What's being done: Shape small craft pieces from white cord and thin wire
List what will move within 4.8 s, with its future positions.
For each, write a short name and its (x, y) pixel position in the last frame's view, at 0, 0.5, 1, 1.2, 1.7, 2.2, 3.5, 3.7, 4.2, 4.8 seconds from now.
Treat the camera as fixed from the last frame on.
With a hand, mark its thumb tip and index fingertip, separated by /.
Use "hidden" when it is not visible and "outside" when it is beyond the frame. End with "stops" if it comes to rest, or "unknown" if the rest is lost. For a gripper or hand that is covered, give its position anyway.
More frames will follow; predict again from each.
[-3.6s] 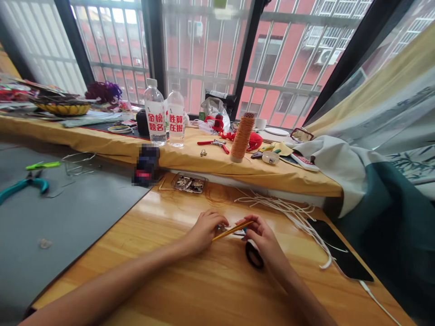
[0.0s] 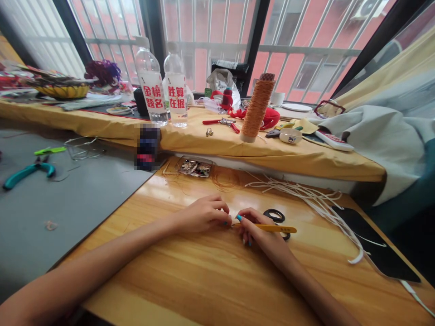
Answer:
yellow tweezers: (267, 227) (268, 228) (266, 229) (265, 227) (263, 233) (262, 240) (268, 238) (265, 241) (261, 248) (271, 240)
small white cord and wire craft piece: (230, 225) (231, 224) (231, 224) (232, 221) (232, 220) (230, 217) (231, 217) (231, 218) (227, 223) (235, 217)
left hand: (226, 221)/(231, 225) (227, 221)/(231, 225) (227, 222)/(231, 226) (226, 222)/(230, 226) (226, 221)/(230, 225) (227, 219)/(233, 215) (229, 217)/(229, 217) (231, 220)/(230, 218) (231, 216)/(228, 223) (233, 221)/(234, 218)
right hand: (240, 217)/(237, 219) (240, 217)/(237, 217) (239, 219)/(235, 221) (240, 218)/(235, 217) (238, 219)/(233, 218) (239, 219)/(236, 218) (241, 216)/(240, 217) (239, 218)/(238, 218) (237, 221)/(234, 219) (248, 213)/(247, 211)

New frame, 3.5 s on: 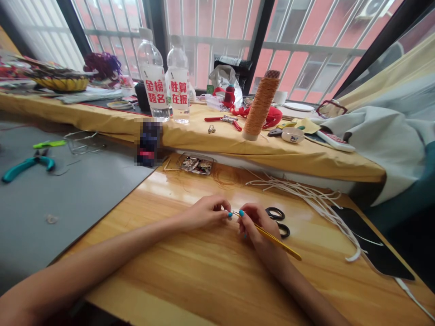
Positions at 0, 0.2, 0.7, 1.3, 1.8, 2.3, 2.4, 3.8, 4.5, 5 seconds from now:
yellow tweezers: (268, 235) (266, 238) (262, 245) (272, 237) (271, 238) (268, 242) (268, 241) (287, 236) (284, 228) (270, 223)
left hand: (231, 214)/(230, 214) (232, 217)/(231, 215) (232, 213)/(229, 220) (234, 218)/(234, 215) (232, 215)/(230, 221) (232, 213)/(230, 220) (232, 213)/(231, 220) (231, 213)/(232, 218) (227, 207)/(230, 207) (229, 218)/(235, 222)
right hand: (243, 213)/(242, 214) (241, 215)/(239, 215) (238, 218)/(235, 216) (250, 211)/(248, 209) (248, 212)/(249, 210) (248, 214)/(248, 209) (248, 214)/(248, 209) (256, 208)/(253, 209) (255, 205)/(254, 211) (244, 211)/(249, 222)

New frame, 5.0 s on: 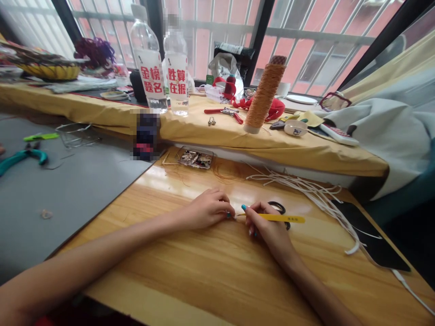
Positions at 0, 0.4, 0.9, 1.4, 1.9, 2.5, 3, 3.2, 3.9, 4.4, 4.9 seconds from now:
yellow tweezers: (272, 217) (270, 220) (271, 222) (270, 223) (271, 222) (266, 230) (274, 221) (276, 221) (272, 222) stops
left hand: (230, 213)/(235, 217) (231, 217)/(234, 218) (231, 217)/(234, 218) (231, 217)/(235, 218) (230, 217)/(235, 219) (231, 216)/(235, 218) (227, 210)/(235, 214) (231, 214)/(234, 211) (232, 223)/(233, 220) (232, 222)/(235, 221) (228, 220)/(234, 222)

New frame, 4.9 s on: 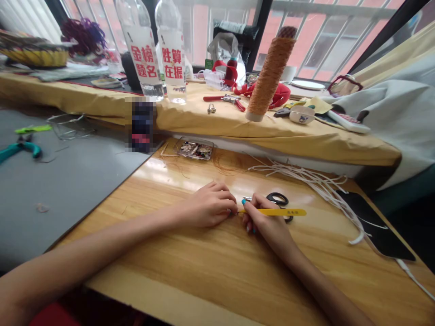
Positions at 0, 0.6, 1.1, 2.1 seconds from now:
yellow tweezers: (273, 213) (272, 220) (279, 232) (278, 224)
left hand: (229, 212)/(236, 214) (229, 213)/(235, 214) (233, 205)/(237, 202) (185, 148)/(188, 146)

